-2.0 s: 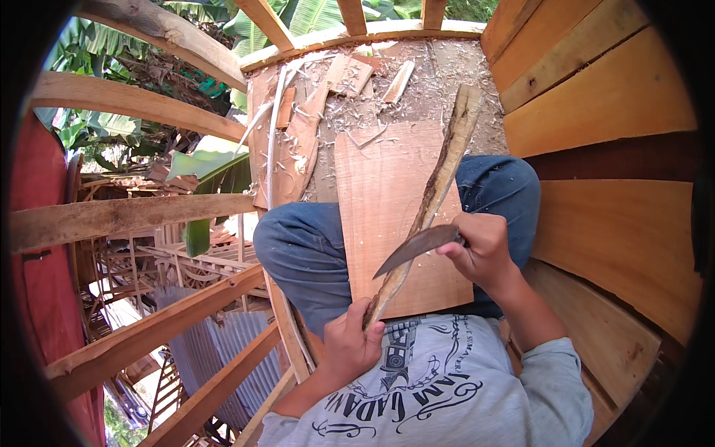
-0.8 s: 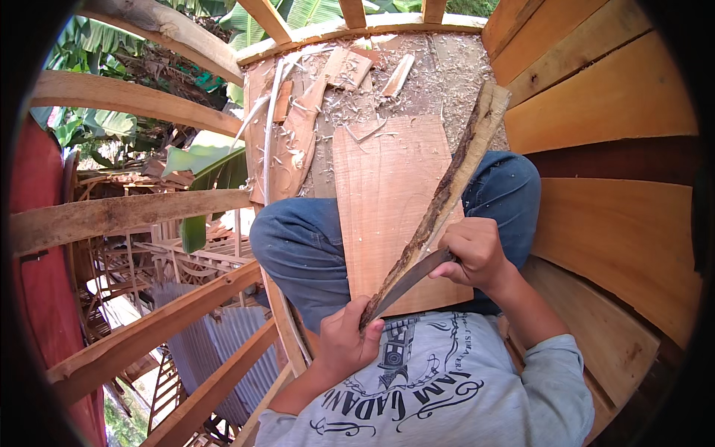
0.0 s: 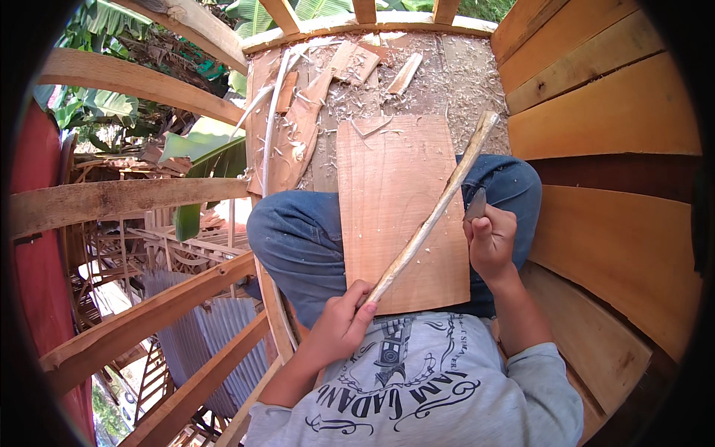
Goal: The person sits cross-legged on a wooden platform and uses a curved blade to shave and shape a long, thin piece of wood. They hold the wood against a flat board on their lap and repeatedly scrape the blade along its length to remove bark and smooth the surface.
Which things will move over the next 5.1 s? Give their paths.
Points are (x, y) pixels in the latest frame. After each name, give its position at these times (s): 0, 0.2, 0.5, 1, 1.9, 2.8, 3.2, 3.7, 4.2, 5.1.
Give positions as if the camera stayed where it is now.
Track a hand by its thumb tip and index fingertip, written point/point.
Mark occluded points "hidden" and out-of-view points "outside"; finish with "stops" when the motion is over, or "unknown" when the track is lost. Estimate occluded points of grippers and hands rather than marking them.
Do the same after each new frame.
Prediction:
long thin wooden stick: (438, 211) (425, 193) (419, 196) (434, 182) (441, 178) (424, 184) (421, 186) (412, 189) (423, 192) (423, 194)
curved knife: (476, 208) (494, 192) (443, 239) (427, 250) (435, 255) (423, 258) (427, 246) (414, 245) (418, 252) (420, 259)
left hand: (374, 304)/(373, 297) (365, 294)/(368, 300) (381, 296)/(379, 299) (419, 309)/(399, 287) (420, 306)/(396, 276) (406, 294)/(395, 273) (405, 294)/(403, 281) (402, 300)/(407, 279) (407, 305)/(408, 281) (404, 308)/(398, 291)
right hand: (486, 215)/(477, 231) (488, 211)/(473, 233) (440, 247)/(448, 253) (427, 245)/(465, 240) (425, 266)/(477, 236) (416, 270)/(467, 243) (418, 259)/(466, 238) (421, 266)/(450, 261) (422, 273)/(450, 271) (417, 279)/(438, 273)

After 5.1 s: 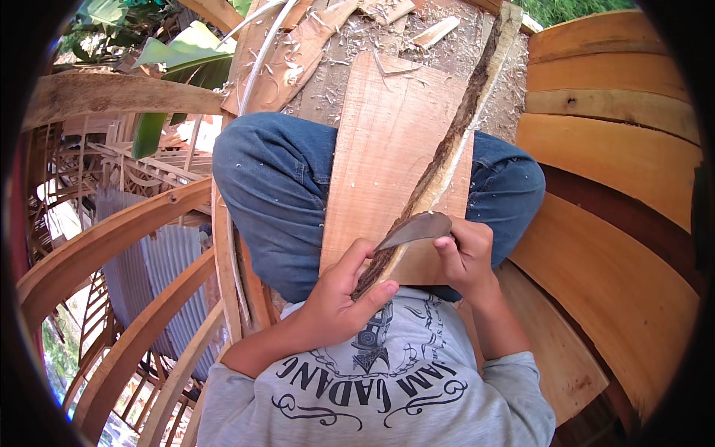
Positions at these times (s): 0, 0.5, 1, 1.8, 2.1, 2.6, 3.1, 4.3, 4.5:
long thin wooden stick: (448, 158) (449, 158) (481, 182) (464, 168) (455, 164) (444, 165) (449, 166) (464, 162) (446, 142)
curved knife: (419, 228) (415, 231) (514, 190) (404, 265) (394, 267) (388, 269) (409, 239) (457, 201) (400, 235)
left hand: (395, 283)/(390, 261) (393, 290)/(390, 264) (398, 304)/(395, 277) (402, 292)/(398, 263) (398, 290)/(397, 258) (394, 292)/(392, 257) (397, 289)/(394, 254) (398, 297)/(396, 263) (393, 288)/(392, 263)
right hand: (413, 251)/(432, 249) (411, 252)/(434, 248) (465, 217)/(468, 230) (414, 258)/(428, 248) (417, 247)/(427, 241) (407, 258)/(423, 247) (413, 253)/(427, 241) (450, 215)/(451, 220) (431, 228)/(444, 231)

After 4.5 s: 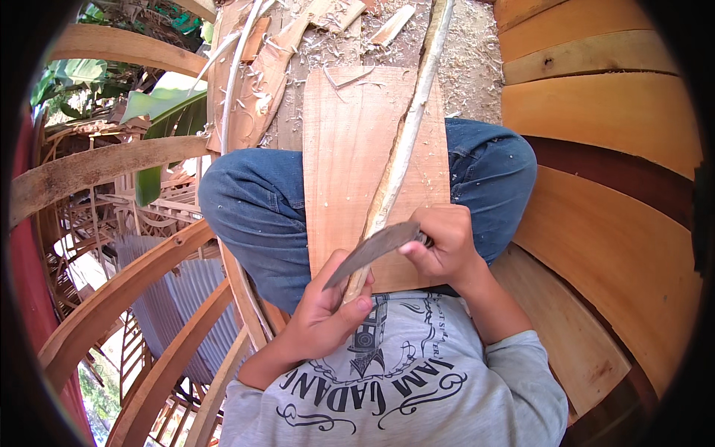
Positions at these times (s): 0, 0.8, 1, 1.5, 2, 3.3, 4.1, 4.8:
long thin wooden stick: (402, 145) (385, 130) (437, 150) (392, 120) (392, 107) (350, 107) (394, 104) (470, 148)
curved knife: (378, 246) (393, 182) (496, 98) (377, 229) (364, 249) (355, 248) (365, 253) (473, 174)
left hand: (370, 302)/(369, 276) (356, 284)/(369, 269) (364, 313)/(375, 292) (353, 311)/(371, 294) (350, 305)/(368, 288) (346, 307)/(363, 288) (357, 308)/(381, 292) (371, 309)/(370, 280)
right hand: (404, 236)/(426, 233) (392, 187)/(438, 185) (483, 116)/(484, 145) (375, 240)/(434, 217) (383, 260)/(439, 234) (352, 266)/(421, 232) (367, 268)/(429, 232) (459, 227)/(498, 221)

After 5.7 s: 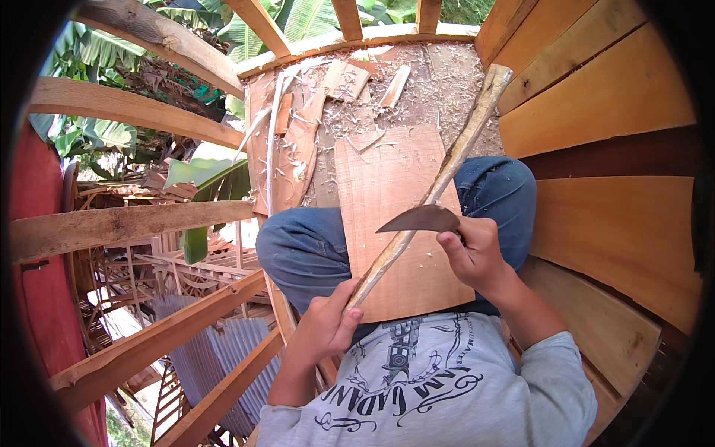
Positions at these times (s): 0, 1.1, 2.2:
long thin wooden stick: (440, 184) (397, 220) (416, 221)
curved knife: (425, 219) (432, 204) (468, 152)
left hand: (360, 309)/(359, 282) (349, 302)/(346, 289) (354, 296)/(345, 288)
right hand: (427, 246)/(446, 243) (427, 238)/(437, 242) (471, 230)/(470, 207)

